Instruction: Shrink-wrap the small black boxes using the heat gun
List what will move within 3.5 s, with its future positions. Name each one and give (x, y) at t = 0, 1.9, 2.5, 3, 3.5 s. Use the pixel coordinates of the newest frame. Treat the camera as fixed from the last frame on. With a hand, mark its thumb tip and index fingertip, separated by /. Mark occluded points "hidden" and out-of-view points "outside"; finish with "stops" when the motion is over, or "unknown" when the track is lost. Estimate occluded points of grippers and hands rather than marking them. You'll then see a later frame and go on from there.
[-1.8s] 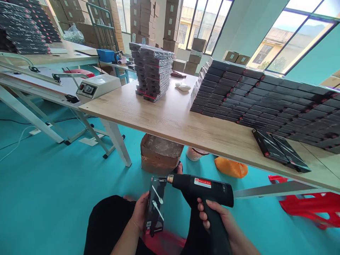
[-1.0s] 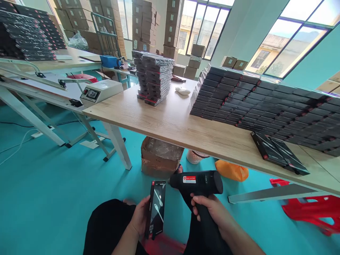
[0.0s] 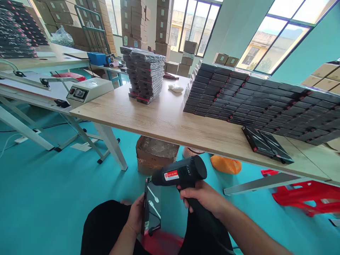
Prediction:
black heat gun: (182, 173) (190, 197) (183, 196) (173, 207) (194, 194)
small black cable box: (152, 207) hidden (139, 197) (136, 195) (141, 196)
right hand: (182, 194)/(180, 190) (185, 222)/(182, 220) (179, 220)/(180, 227) (175, 232)/(175, 234) (190, 211)/(187, 211)

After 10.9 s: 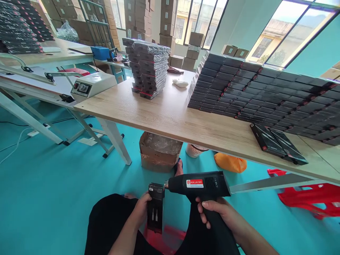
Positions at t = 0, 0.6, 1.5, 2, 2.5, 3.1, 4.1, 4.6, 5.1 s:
black heat gun: (202, 186) (188, 194) (204, 184) (185, 192) (200, 187) (186, 181) (180, 200) (186, 175) (184, 212)
small black cable box: hidden (153, 194) (158, 190) (151, 192) (159, 191) hidden (149, 194) (153, 203) (151, 202)
right hand: (203, 202)/(197, 201) (190, 216)/(188, 211) (203, 200)/(200, 199) (188, 215)/(186, 209) (198, 204)/(195, 202) (187, 204)/(185, 200) (191, 220)/(189, 216) (181, 196)/(181, 193) (195, 237)/(193, 231)

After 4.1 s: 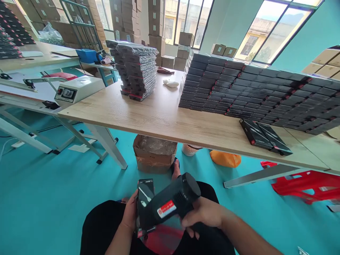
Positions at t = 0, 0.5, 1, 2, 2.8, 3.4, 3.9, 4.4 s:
black heat gun: (173, 201) (178, 175) (178, 213) (179, 205) (186, 192) (177, 186) (190, 221) (175, 207)
small black cable box: (144, 198) (149, 206) (147, 206) (139, 196) (148, 200) (148, 204) (145, 204) (143, 205)
left hand: (141, 189)/(148, 187) (145, 196)/(143, 188) (144, 193)/(144, 187) (135, 190)/(142, 187) (145, 194)/(145, 191) (145, 198)/(143, 196) unknown
right hand: (184, 220)/(183, 217) (174, 197)/(174, 194) (188, 237)/(187, 231) (184, 229)/(181, 225) (184, 216)/(183, 214) (180, 207)/(179, 203) (205, 252)/(199, 244) (188, 233)/(188, 228)

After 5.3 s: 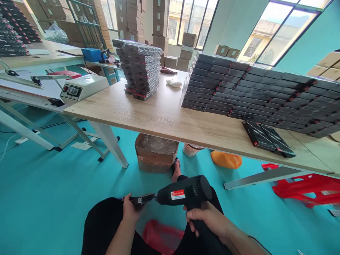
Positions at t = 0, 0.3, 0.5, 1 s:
black heat gun: (187, 193) (183, 199) (180, 201) (182, 184)
small black cable box: (141, 200) (140, 201) (140, 197) (151, 195)
left hand: (135, 192)/(135, 192) (135, 192)/(136, 191) (140, 192)/(140, 191) (149, 197)/(150, 189)
right hand: (186, 216)/(184, 214) (182, 227)/(181, 224) (185, 226)/(184, 224) (181, 206)/(181, 201)

